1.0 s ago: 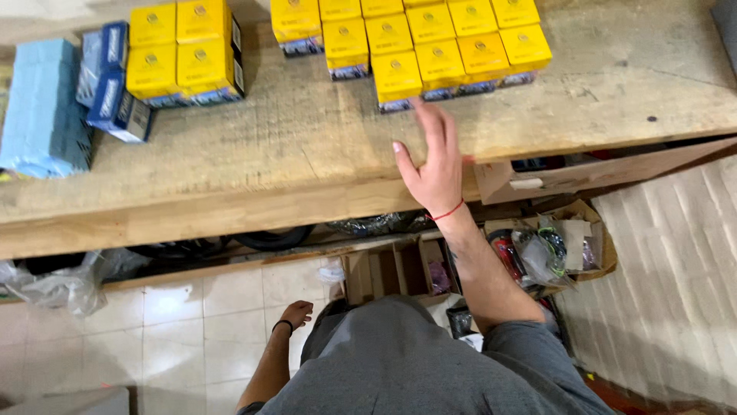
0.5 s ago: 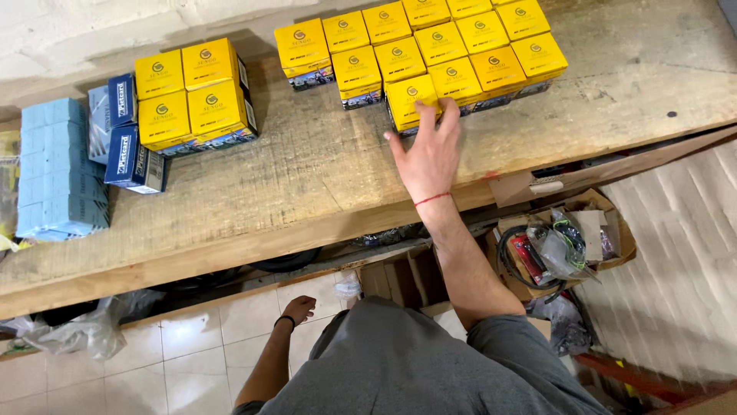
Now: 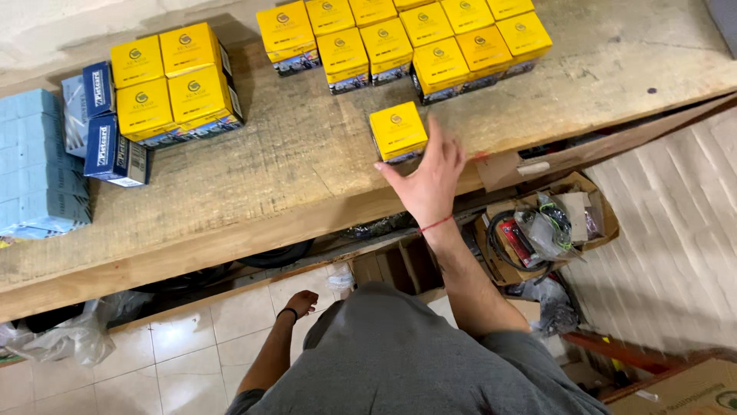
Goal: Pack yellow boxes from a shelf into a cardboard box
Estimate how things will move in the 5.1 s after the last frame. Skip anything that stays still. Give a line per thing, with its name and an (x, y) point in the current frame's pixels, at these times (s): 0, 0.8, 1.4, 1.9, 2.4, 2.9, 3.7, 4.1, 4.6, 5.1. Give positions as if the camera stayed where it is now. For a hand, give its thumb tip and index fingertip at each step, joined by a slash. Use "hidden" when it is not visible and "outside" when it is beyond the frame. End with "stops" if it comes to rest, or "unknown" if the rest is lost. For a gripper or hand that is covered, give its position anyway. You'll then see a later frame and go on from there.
small yellow product box: (398, 131) (481, 209) (570, 260) (612, 343) outside outside outside outside outside outside
left hand: (321, 294)/(321, 294) (470, 240)/(448, 187) (536, 237)/(590, 229) (588, 372)/(602, 285) outside outside outside outside outside outside
right hand: (380, 165)/(426, 123) (462, 238)/(511, 206) (556, 297)/(607, 280) (557, 340)/(658, 364) outside outside outside outside outside outside

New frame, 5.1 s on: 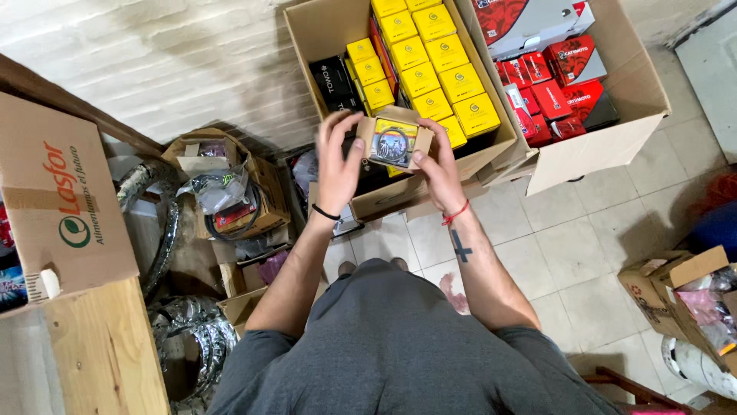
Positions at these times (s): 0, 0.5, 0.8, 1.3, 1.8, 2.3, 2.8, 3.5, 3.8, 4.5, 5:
small yellow product box: (395, 142) (402, 140) (413, 139) (410, 143) (402, 146) (400, 149) (385, 152) (391, 151) (387, 151) (375, 139) (389, 130)
square printed card with barcode on its white back: (393, 144) (393, 145) (375, 136) (370, 144) (397, 152) (397, 153) (387, 155) hidden hidden hidden hidden
left hand: (364, 144)/(361, 117) (398, 161)/(391, 129) (369, 154)/(376, 121) (350, 152)/(371, 135) (402, 164)/(395, 132) (382, 147)/(379, 137) (385, 155)/(371, 132) (382, 163)/(386, 148) (380, 169)/(390, 163) (376, 166)/(370, 123) (382, 136)/(384, 111)
right hand: (413, 154)/(419, 118) (410, 157)/(421, 120) (427, 152)/(433, 116) (427, 155)/(429, 119) (414, 162)/(420, 122) (416, 160)/(421, 123) (434, 153)/(411, 126) (414, 149)/(404, 132) (409, 152)/(401, 134) (413, 153)/(421, 127) (491, 107)/(481, 92)

